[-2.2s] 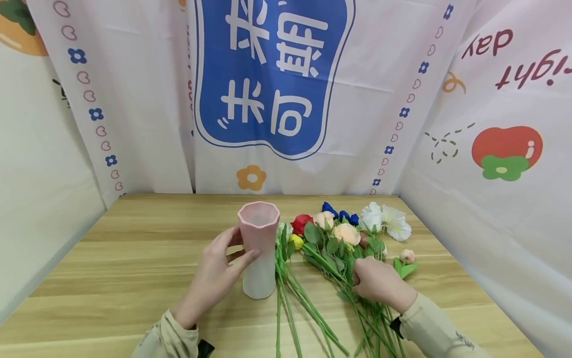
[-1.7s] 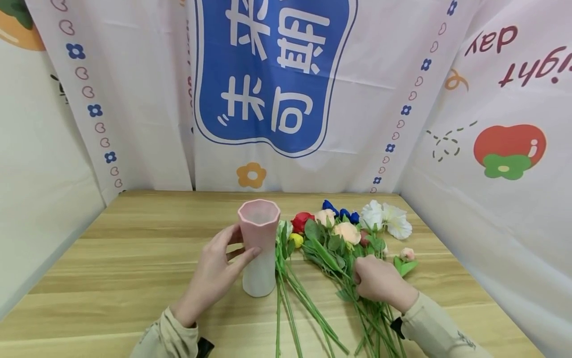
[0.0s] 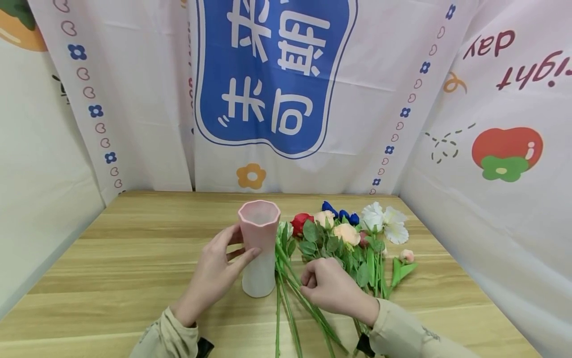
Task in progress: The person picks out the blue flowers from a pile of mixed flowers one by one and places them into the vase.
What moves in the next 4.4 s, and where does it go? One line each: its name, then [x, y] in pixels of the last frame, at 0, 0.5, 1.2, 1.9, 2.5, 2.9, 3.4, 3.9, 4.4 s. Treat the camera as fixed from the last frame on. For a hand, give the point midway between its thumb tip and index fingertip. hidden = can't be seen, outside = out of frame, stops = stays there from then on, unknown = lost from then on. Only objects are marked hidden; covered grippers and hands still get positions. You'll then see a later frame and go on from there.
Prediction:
right hand: [295, 289] [296, 297] [290, 299] [332, 270] [376, 266] [384, 268] [383, 278] [382, 291] [390, 279]

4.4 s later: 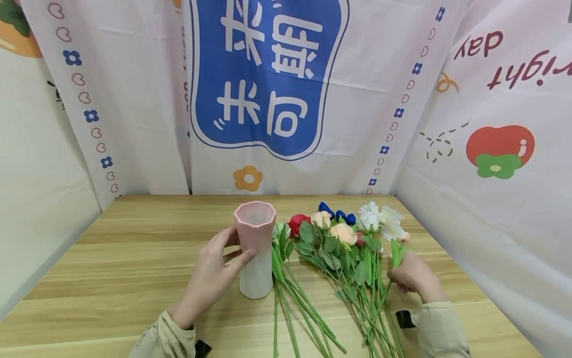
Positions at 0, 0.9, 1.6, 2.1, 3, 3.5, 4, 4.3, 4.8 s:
pale pink tulip: [394, 264] [392, 236] [386, 232] [379, 231] [351, 230] [297, 250] [284, 263] [282, 267] [282, 271]
right hand: [387, 277] [381, 247] [375, 245] [368, 244] [342, 246] [293, 269] [280, 281] [276, 285] [299, 263]

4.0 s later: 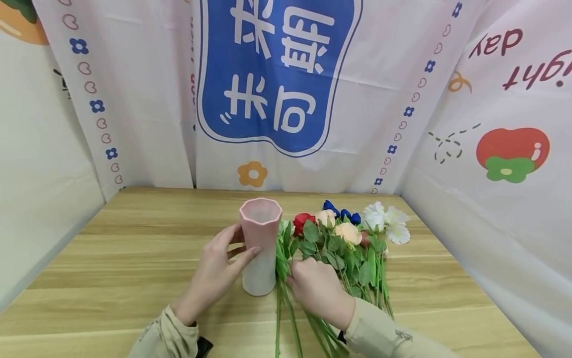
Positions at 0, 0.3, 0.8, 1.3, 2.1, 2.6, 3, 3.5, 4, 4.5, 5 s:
red rose: [319, 244] [319, 244] [319, 244] [319, 244] [318, 246] [317, 246] [317, 246] [315, 247] [312, 247] [314, 230] [295, 231]
right hand: [283, 280] [280, 284] [304, 263] [329, 269] [329, 279] [329, 281] [329, 282] [329, 282] [331, 274] [326, 261] [302, 267]

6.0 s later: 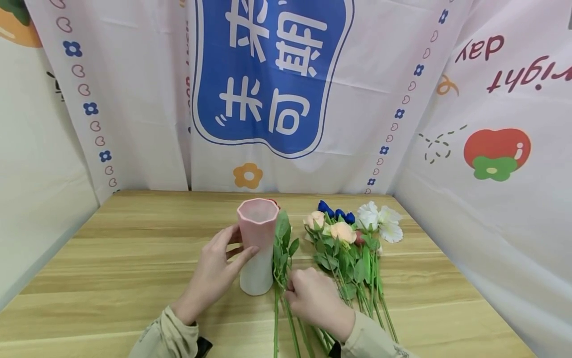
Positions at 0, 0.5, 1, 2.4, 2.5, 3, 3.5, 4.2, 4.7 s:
white broad-petaled flower: [382, 230] [382, 230] [382, 230] [382, 230] [382, 230] [382, 230] [384, 233] [381, 231] [385, 218]
right hand: [283, 294] [279, 297] [275, 295] [332, 257] [349, 252] [376, 260] [374, 266] [375, 262] [375, 248]

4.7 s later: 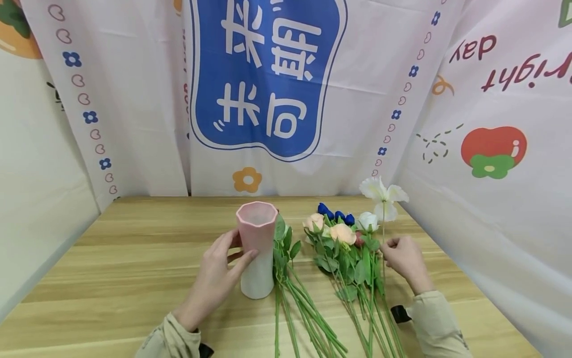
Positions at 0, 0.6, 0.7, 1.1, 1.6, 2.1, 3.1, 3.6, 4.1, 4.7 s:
white broad-petaled flower: [383, 218] [365, 206] [355, 207] [317, 213] [282, 224] [285, 228] stops
right hand: [375, 249] [360, 246] [353, 248] [325, 261] [304, 286] [306, 301] [317, 278] [344, 274] [333, 289] [334, 297]

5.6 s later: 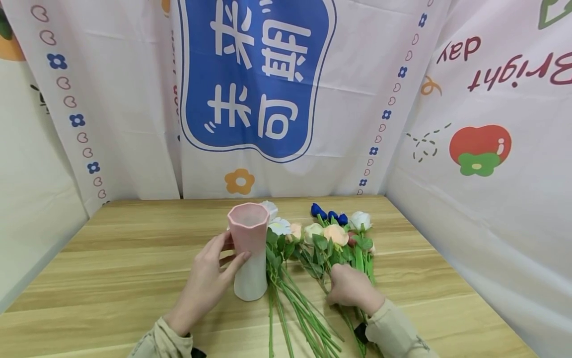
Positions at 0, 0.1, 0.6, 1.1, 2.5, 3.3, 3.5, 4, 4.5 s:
peach rose: [311, 262] [311, 262] [308, 246] [322, 246] [292, 253] stops
right hand: [330, 293] [327, 292] [322, 284] [331, 278] [305, 284] [294, 279] [300, 270] [337, 255] [364, 277]

